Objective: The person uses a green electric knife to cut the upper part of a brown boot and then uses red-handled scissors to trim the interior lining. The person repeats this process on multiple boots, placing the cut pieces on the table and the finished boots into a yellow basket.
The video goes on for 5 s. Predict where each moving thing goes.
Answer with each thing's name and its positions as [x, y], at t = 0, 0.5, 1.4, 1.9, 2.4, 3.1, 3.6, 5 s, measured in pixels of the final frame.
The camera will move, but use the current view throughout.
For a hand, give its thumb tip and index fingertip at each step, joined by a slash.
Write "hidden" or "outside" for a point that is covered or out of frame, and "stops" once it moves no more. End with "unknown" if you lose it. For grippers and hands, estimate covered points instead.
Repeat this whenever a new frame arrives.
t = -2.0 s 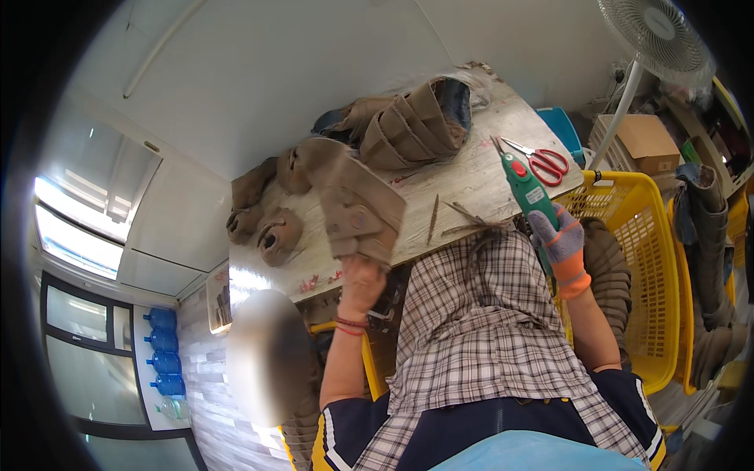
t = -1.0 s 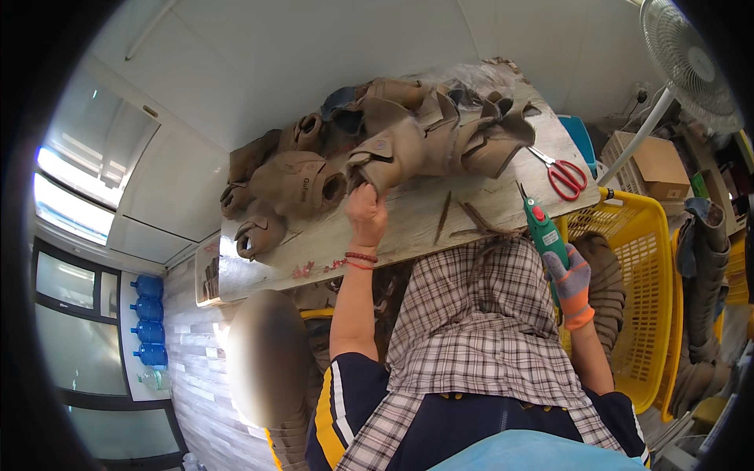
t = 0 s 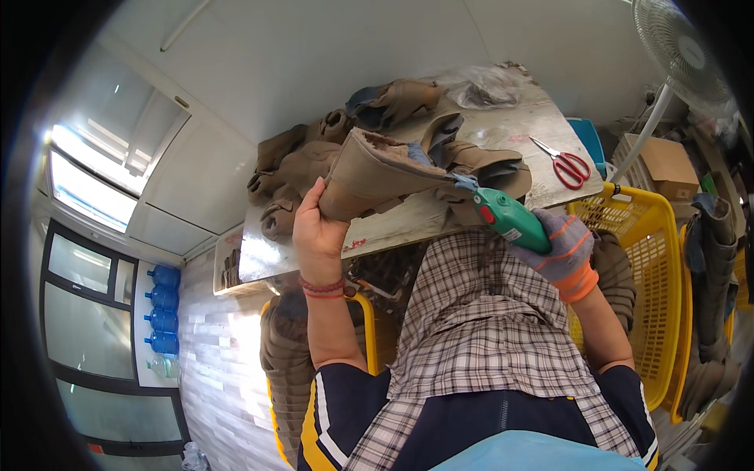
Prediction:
green electric cutter: [511, 220] [502, 222] [492, 197] [499, 183] [507, 165] [554, 200] [539, 218] [500, 242]
brown boot upper: [371, 175] [392, 175] [406, 153] [415, 153] [426, 178] [299, 146] stops
brown boot upper: [454, 151] [454, 151] hidden hidden hidden [436, 161] [398, 188] [397, 201]
left hand: [316, 179]/[333, 166] [336, 187]/[350, 166] [409, 212]/[408, 192] [426, 225]/[444, 202] [422, 245]/[438, 226] [417, 185]/[409, 171] [395, 208]/[387, 202] [348, 198]/[362, 189]
right hand: [512, 252]/[536, 215] [503, 255]/[525, 218] [494, 233]/[508, 202] [502, 211]/[514, 196] [514, 187]/[515, 188] [561, 222]/[559, 223] [541, 236]/[544, 232] [505, 273]/[527, 237]

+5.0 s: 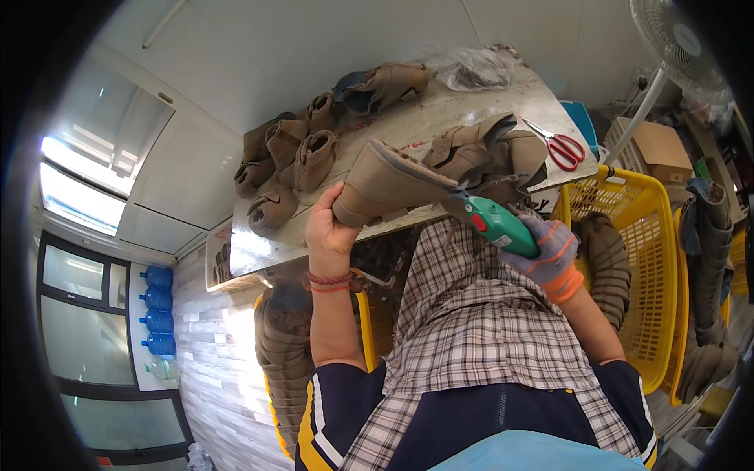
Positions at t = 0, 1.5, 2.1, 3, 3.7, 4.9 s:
green electric cutter: [495, 225] [476, 184] [488, 157] [572, 194] [547, 203] [501, 229]
brown boot upper: [386, 185] [375, 154] [402, 177] [302, 130] stops
brown boot upper: [465, 150] [465, 150] [464, 152] [462, 154] [403, 165] [398, 188]
left hand: [336, 184]/[350, 174] [403, 214]/[405, 194] [407, 233]/[423, 212] [443, 171]/[423, 168] [396, 201]/[396, 195] [349, 186]/[358, 177]
right hand: [501, 257]/[523, 219] [481, 215]/[492, 187] [495, 184]/[502, 172] [578, 215]/[572, 215] [552, 222]/[552, 221] [503, 260]/[524, 224]

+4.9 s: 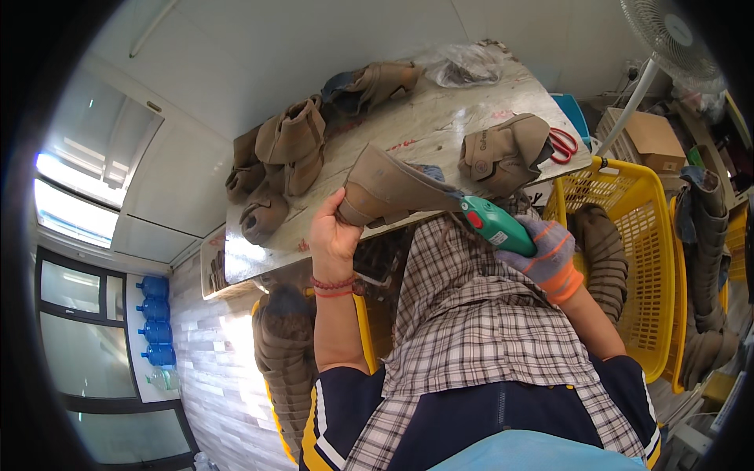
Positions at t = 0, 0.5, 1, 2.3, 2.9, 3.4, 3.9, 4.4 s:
green electric cutter: [496, 226] [486, 220] [473, 200] [510, 158] [572, 185] [543, 197] [539, 197] [524, 217]
brown boot upper: [389, 188] [388, 187] [387, 175] [424, 191] [352, 141] stops
brown boot upper: [503, 154] [503, 154] [503, 154] [503, 154] [508, 146] [424, 142] [416, 133] [413, 160]
left hand: [339, 189]/[348, 179] [345, 199]/[354, 177] [392, 224]/[376, 187] [430, 246]/[442, 227] [478, 179]/[466, 164] [415, 167]/[403, 164] [384, 142]/[386, 126] [364, 153]/[376, 147]
right hand: [499, 257]/[519, 220] [491, 251]/[509, 212] [478, 231]/[493, 199] [518, 182]/[521, 179] [576, 204]/[573, 205] [546, 216]/[548, 215] [537, 218]/[552, 205] [522, 245]/[540, 217]

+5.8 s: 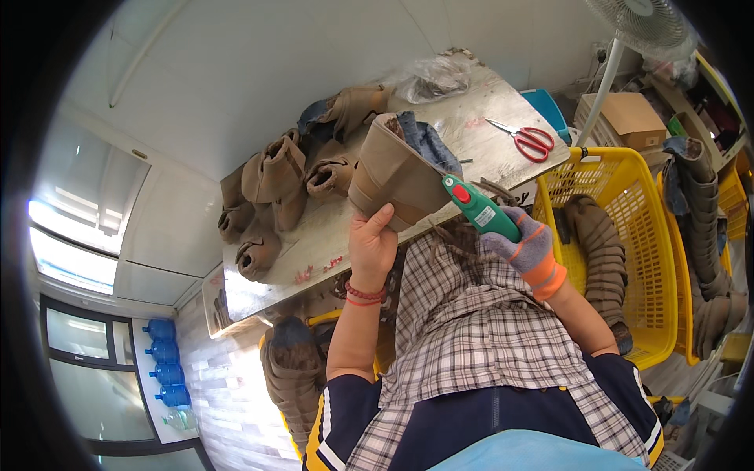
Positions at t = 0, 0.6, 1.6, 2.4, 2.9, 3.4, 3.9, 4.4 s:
green electric cutter: [481, 211] [486, 187] [544, 121] [592, 184] [556, 216] [574, 224] [565, 224] [547, 221]
brown boot upper: [396, 174] [401, 151] [413, 164] [403, 124] stops
stack of nested brown boot uppers: [344, 112] [344, 112] [344, 112] [344, 112] [306, 93] [284, 86] [387, 164] [395, 151]
left hand: [389, 207]/[378, 175] [411, 220]/[417, 202] [409, 224]/[417, 206] [374, 148]/[377, 134] [322, 100]/[299, 93] [289, 148]/[274, 116] [346, 158]/[344, 145] [388, 191]/[394, 188]
right hand: [484, 239]/[495, 213] [488, 215]/[497, 194] [548, 136]/[543, 149] [588, 218]/[593, 209] [550, 250]/[561, 230] [562, 257]/[573, 240] [556, 260]/[566, 243] [538, 258]/[548, 239]

